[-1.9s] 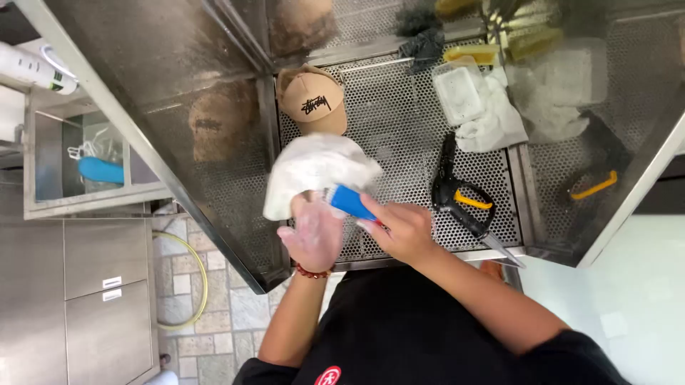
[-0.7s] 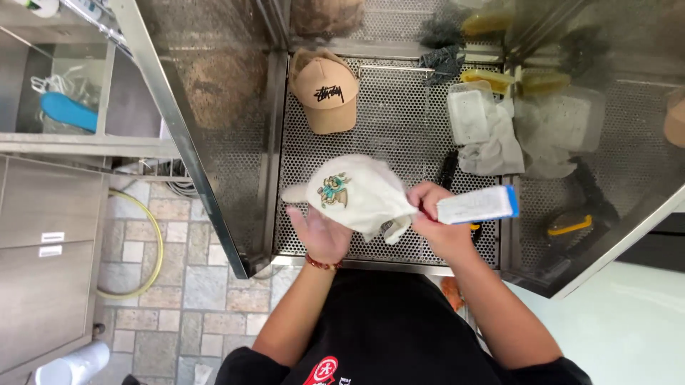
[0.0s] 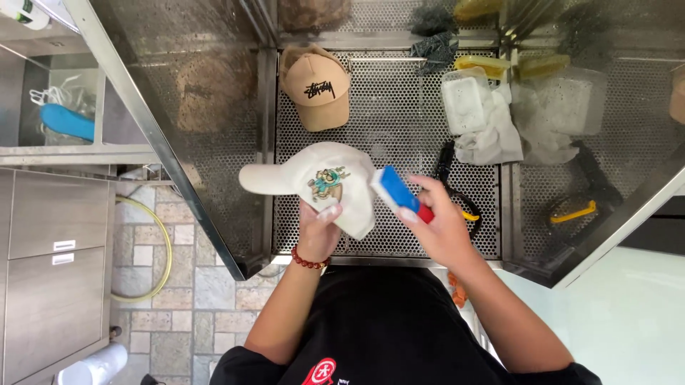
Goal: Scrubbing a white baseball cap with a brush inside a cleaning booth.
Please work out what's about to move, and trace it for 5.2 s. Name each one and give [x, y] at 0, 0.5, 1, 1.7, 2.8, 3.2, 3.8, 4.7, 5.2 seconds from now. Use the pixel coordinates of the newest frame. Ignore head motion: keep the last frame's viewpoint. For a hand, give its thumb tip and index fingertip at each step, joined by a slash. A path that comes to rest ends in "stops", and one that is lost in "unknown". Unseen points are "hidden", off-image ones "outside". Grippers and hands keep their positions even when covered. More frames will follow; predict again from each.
white baseball cap: [323, 182] [333, 174] [332, 176] [340, 181] [357, 167] [380, 171] [368, 204] [351, 181] [345, 182]
blue scrub brush with red handle: [398, 192] [370, 170] [358, 180] [365, 189] [370, 189] [492, 100] [480, 90] [418, 148] [381, 170]
left hand: [337, 206]/[331, 170] [324, 185]/[340, 170] [319, 182]/[339, 168] [317, 181]/[343, 167] [329, 171]/[350, 152] [360, 190]/[365, 163] [365, 207]/[352, 200] [341, 190]/[337, 190] [346, 202]/[362, 169]
right hand: [400, 215]/[409, 187] [375, 198]/[378, 169] [369, 197]/[373, 170] [381, 203]/[376, 180] [387, 207]/[376, 184] [481, 114]/[492, 100] [480, 102]/[491, 102] [422, 162]/[424, 169] [381, 188]/[388, 157]

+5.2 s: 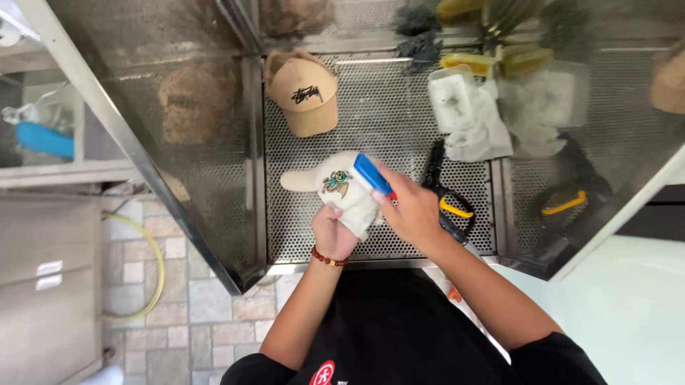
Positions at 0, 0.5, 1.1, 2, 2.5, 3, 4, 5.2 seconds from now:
white baseball cap: [338, 188] [348, 164] [336, 166] [316, 158] [335, 190] [329, 190] [329, 185] [323, 202]
blue scrub brush with red handle: [374, 175] [348, 190] [355, 179] [376, 186] [347, 217] [351, 225] [355, 218] [351, 227]
left hand: [340, 209]/[354, 174] [323, 176]/[356, 159] [315, 172]/[344, 155] [296, 178]/[322, 149] [314, 196]/[357, 172] [305, 194]/[350, 173] [296, 201]/[341, 174] [366, 238]/[371, 214]
right hand: [374, 194]/[379, 163] [362, 211]/[360, 188] [372, 182]/[398, 192] [370, 198]/[404, 198] [348, 196]/[386, 184] [348, 210]/[377, 189] [348, 202]/[390, 186] [363, 195]/[402, 197]

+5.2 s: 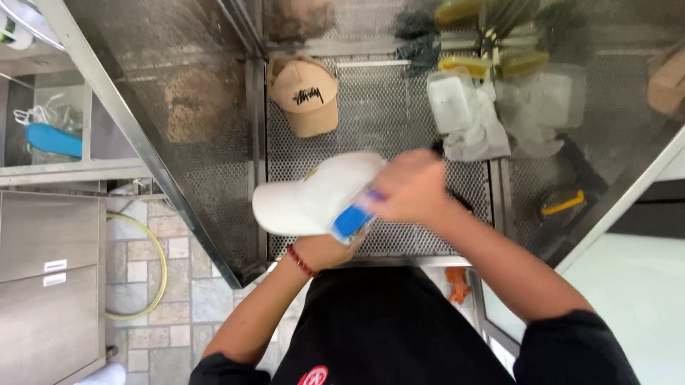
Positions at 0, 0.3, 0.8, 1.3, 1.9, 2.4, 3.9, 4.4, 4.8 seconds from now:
white baseball cap: [326, 195] [327, 189] [330, 185] [336, 198] [325, 201] [324, 220] [310, 243] [310, 251] [310, 254]
blue scrub brush with red handle: [354, 218] [348, 226] [370, 203] [407, 168] [454, 169] [406, 170] [377, 184] [356, 215] [369, 192]
left hand: [369, 230]/[373, 207] [367, 221]/[374, 204] [368, 209]/[373, 194] [362, 233]/[366, 206] [227, 235]/[287, 170] [303, 196]/[331, 178] [305, 205]/[332, 191] [313, 207]/[343, 195] [348, 225]/[350, 197]
right hand: [366, 187]/[405, 189] [355, 194]/[390, 191] [376, 182]/[414, 181] [392, 195]/[394, 196] [397, 200]/[424, 199] [404, 200]/[410, 187] [387, 205]/[382, 176] [369, 201]/[358, 189] [371, 172]/[388, 171]

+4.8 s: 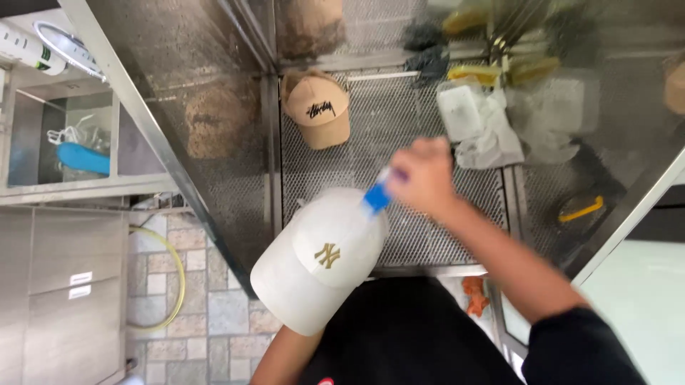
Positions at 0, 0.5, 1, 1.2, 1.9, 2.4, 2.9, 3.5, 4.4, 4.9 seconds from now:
white baseball cap: [321, 257] [326, 257] [329, 253] [328, 247] [337, 244] [330, 231] [328, 214] [315, 202] [353, 209] [359, 202]
blue scrub brush with red handle: [379, 195] [386, 198] [399, 202] [401, 195] [395, 190] [399, 178] [387, 182] [373, 193] [363, 164] [361, 182]
left hand: [358, 227]/[360, 200] [384, 232]/[382, 208] [386, 232]/[384, 207] [390, 223]/[386, 201] [379, 216]/[375, 193] [378, 202]/[374, 180] [384, 195]/[376, 174] [250, 223]/[301, 176] [337, 232]/[351, 191] [336, 220]/[352, 186]
right hand: [381, 175]/[398, 173] [393, 175]/[407, 174] [401, 177]/[414, 176] [402, 179]/[416, 177] [392, 170]/[405, 168] [405, 156]/[421, 163] [387, 163]/[418, 169] [376, 186]/[410, 190] [376, 196]/[364, 177] [371, 211]/[369, 190]

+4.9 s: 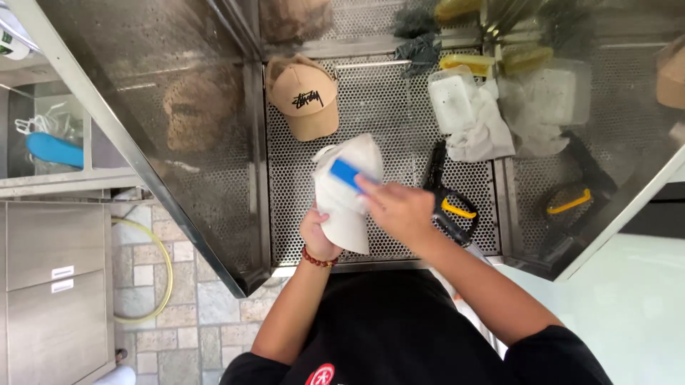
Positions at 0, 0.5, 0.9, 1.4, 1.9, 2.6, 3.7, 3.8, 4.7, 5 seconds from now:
white baseball cap: [347, 195] [360, 181] [369, 190] [367, 196] [355, 189] [369, 159] [363, 156] [359, 154] [352, 143] [370, 152]
blue scrub brush with red handle: [349, 175] [362, 194] [356, 207] [362, 195] [380, 204] [355, 176] [349, 181] [349, 207] [348, 189] [351, 148]
left hand: [324, 214]/[339, 179] [337, 188]/[351, 182] [340, 197]/[361, 192] [343, 200]/[361, 192] [326, 187]/[348, 176] [330, 178]/[348, 165] [299, 156]/[347, 141] [290, 153]/[349, 131] [287, 151]/[332, 131] [325, 166]/[348, 153]
right hand: [359, 205]/[357, 184] [368, 210]/[368, 190] [375, 201]/[369, 189] [381, 199]/[381, 197] [384, 213]/[388, 195] [366, 200]/[367, 177] [358, 208]/[360, 181] [357, 215]/[359, 187] [356, 211]/[357, 188] [359, 168]/[363, 144]

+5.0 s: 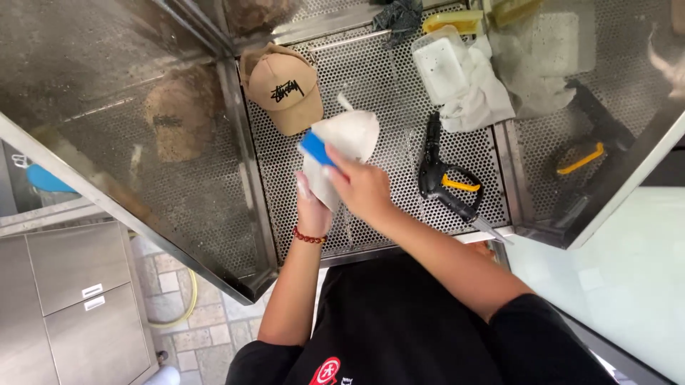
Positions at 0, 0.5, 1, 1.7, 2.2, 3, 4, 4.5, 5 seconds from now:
white baseball cap: [342, 148] [326, 141] [325, 142] [329, 130] [331, 130] [313, 129] [304, 143] [312, 154] [305, 161]
blue scrub brush with red handle: [317, 150] [315, 182] [318, 195] [328, 166] [317, 184] [345, 169] [447, 69] [450, 54] [387, 144]
left hand: [296, 170]/[321, 151] [272, 168]/[304, 150] [272, 164]/[302, 138] [270, 166]/[301, 141] [258, 176]/[295, 143] [262, 179]/[290, 145] [315, 197]/[314, 180] [350, 201]/[335, 180] [301, 192]/[288, 190]
right hand: [328, 169]/[328, 144] [328, 206]/[326, 180] [332, 203]/[327, 177] [339, 190]/[334, 167] [332, 204]/[327, 182] [352, 196]/[354, 179] [451, 86]/[459, 66] [451, 75]/[459, 67] [397, 160]/[395, 154]

